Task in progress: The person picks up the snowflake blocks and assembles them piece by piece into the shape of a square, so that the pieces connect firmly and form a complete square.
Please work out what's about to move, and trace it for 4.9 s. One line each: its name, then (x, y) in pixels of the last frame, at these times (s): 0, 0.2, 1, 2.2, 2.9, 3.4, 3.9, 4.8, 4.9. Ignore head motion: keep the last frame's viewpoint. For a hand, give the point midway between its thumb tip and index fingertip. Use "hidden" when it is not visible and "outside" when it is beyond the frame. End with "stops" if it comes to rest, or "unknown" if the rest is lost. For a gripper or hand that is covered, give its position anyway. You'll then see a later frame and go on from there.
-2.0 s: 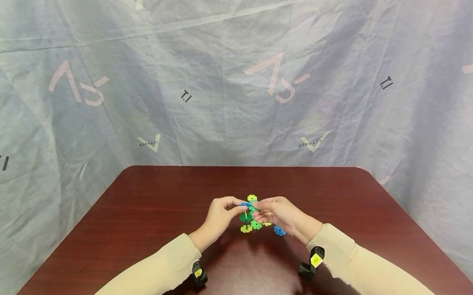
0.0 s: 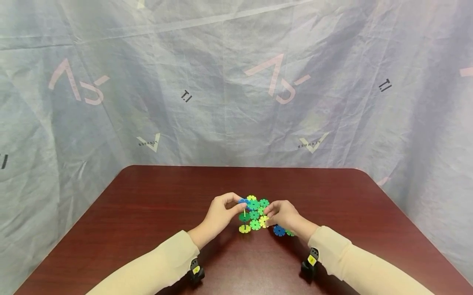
yellow snowflake block: (264, 221) (262, 217) (266, 203) (263, 203) (262, 198) (258, 199) (261, 202) stops
left hand: (255, 204) (254, 203) (255, 203) (263, 202) (271, 201) (267, 200) (269, 202) stops
right hand: (273, 218) (272, 214) (274, 202) (270, 201) (269, 198) (273, 193) (274, 196) stops

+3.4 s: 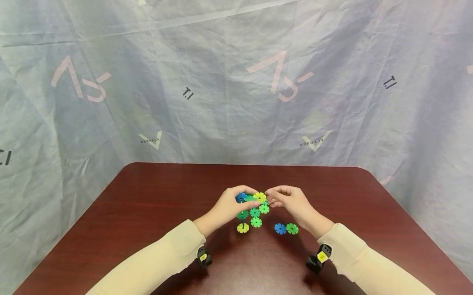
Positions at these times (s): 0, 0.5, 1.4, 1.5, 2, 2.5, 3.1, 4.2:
right hand: (275, 192) (276, 194) (276, 197) (276, 196) (280, 197) (280, 199) (278, 201) (276, 200)

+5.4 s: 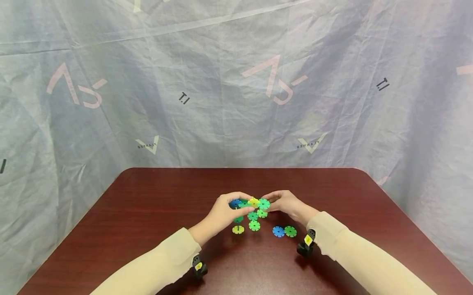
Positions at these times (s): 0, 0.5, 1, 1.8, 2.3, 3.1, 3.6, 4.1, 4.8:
yellow snowflake block: (253, 202) (252, 203) (253, 203) (250, 201) (251, 201) (252, 200) (252, 201) (250, 201) (240, 203)
teal green snowflake block: (264, 204) (263, 205) (263, 205) (261, 203) (261, 202) (263, 202) (262, 202) (260, 200) (250, 199)
light green snowflake block: (262, 213) (262, 213) (265, 211) (272, 203) (271, 201) (272, 199) (271, 199) (268, 197) (254, 195)
right hand: (271, 204) (269, 210) (274, 209) (279, 201) (279, 200) (279, 199) (277, 199) (275, 196) (264, 195)

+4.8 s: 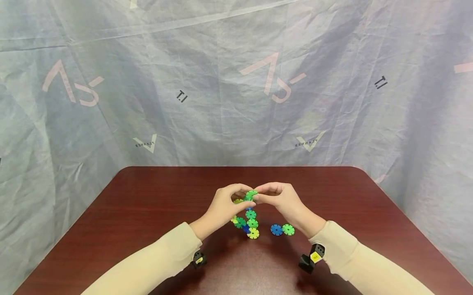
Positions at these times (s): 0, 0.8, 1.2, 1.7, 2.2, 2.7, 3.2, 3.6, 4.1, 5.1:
yellow snowflake block: (239, 202) (228, 215) stops
light green snowflake block: (252, 193) (230, 202) (228, 202) stops
light green snowflake block: (253, 223) (253, 223) (253, 223) (252, 222) (250, 214) (240, 207) (236, 205) stops
left hand: (263, 197) (242, 202) (237, 203) stops
right hand: (263, 193) (261, 211) (262, 219) (262, 220) (260, 210) (250, 204) (248, 203) (246, 205) (245, 204) (277, 216)

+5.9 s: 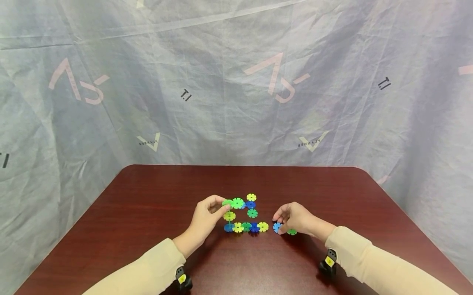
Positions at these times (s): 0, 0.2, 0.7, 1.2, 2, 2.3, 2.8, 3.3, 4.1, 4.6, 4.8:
blue snowflake block: (278, 228) (278, 225) (275, 217) (260, 208) (250, 204) stops
left hand: (239, 205) (239, 205) (240, 205) (240, 207) (240, 206) (240, 206) (240, 206) (241, 206) (254, 204) stops
right hand: (284, 227) (284, 225) (281, 216) (268, 207) (257, 204) (256, 204) (256, 204) (256, 205) (254, 204) (262, 194) (263, 194)

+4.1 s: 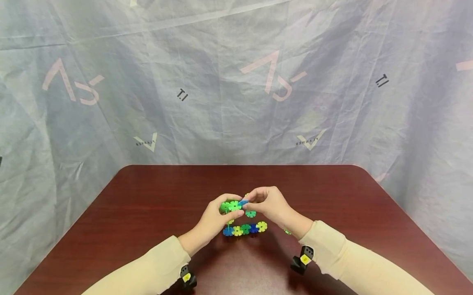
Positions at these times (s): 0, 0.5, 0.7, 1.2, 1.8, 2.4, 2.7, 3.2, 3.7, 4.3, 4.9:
teal green snowflake block: (251, 213) (251, 213) (251, 213) (251, 213) (250, 210) (255, 202) stops
right hand: (252, 204) (260, 194) (260, 194) (259, 206) (258, 208) (263, 196) (263, 198) (262, 198) (261, 199) (268, 189) (258, 191)

